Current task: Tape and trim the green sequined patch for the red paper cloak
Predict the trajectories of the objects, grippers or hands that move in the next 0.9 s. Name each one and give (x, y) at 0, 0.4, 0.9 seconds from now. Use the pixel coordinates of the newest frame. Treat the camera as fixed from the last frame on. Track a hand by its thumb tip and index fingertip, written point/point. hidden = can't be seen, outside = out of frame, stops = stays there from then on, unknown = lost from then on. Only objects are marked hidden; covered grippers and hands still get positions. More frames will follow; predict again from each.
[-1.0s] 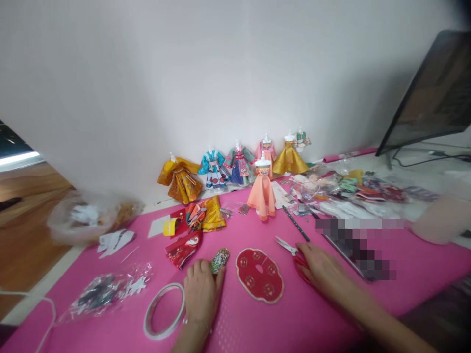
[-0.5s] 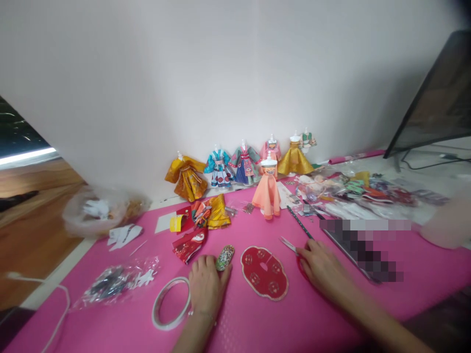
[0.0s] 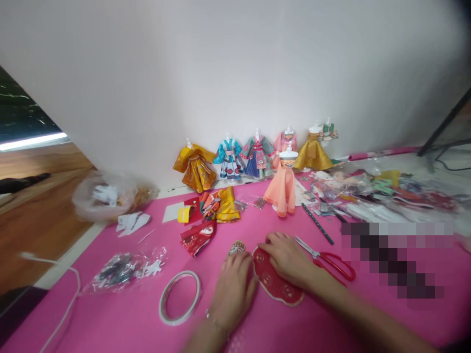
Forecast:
left hand: (254, 274)/(255, 259) (265, 288)/(264, 264) (266, 289)/(266, 265)

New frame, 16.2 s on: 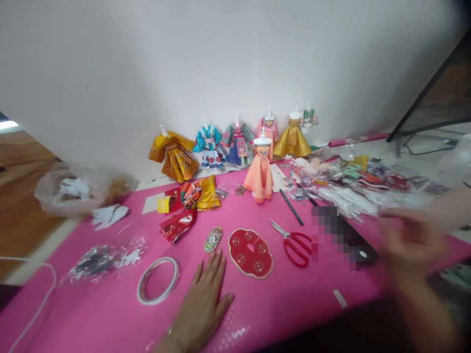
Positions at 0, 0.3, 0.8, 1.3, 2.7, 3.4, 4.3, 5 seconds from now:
green sequined patch: (213, 239) (213, 239) (213, 239) (213, 239) (213, 239) (216, 243) (240, 279) (250, 308)
left hand: (230, 291)/(228, 257) (230, 294)/(227, 258) (235, 299)/(229, 256) (233, 297)/(230, 257) (218, 252)/(212, 236) (212, 252)/(210, 234) (246, 310)/(233, 269) (248, 299)/(264, 294)

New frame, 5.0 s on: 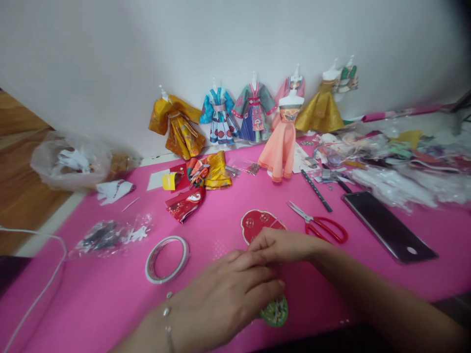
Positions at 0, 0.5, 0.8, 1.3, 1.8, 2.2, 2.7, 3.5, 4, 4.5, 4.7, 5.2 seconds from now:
green sequined patch: (274, 307) (264, 281) (261, 272) (255, 274) (244, 262) (244, 265) (250, 277) (254, 290) stops
red-handled scissors: (313, 223) (313, 223) (313, 223) (313, 223) (312, 222) (317, 223) (330, 282) (320, 296) stops
left hand: (273, 297)/(292, 291) (266, 281)/(275, 267) (261, 283)/(273, 252) (257, 290)/(261, 260) (244, 269)/(249, 253) (244, 272)/(248, 258) (249, 286)/(255, 268) (258, 304)/(261, 281) stops
right hand: (245, 268)/(261, 276) (262, 254)/(249, 234) (269, 296)/(269, 240) (271, 281)/(269, 244) (317, 231)/(314, 223) (321, 232)/(320, 219) (339, 290)/(316, 264) (346, 297)/(311, 291) (337, 295)/(311, 294) (339, 296)/(310, 295) unknown

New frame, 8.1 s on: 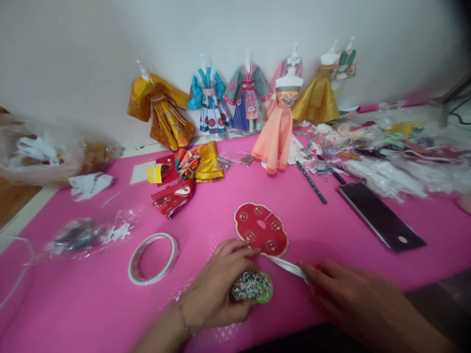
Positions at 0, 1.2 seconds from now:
right hand: (320, 286)/(305, 279) (332, 289)/(314, 283)

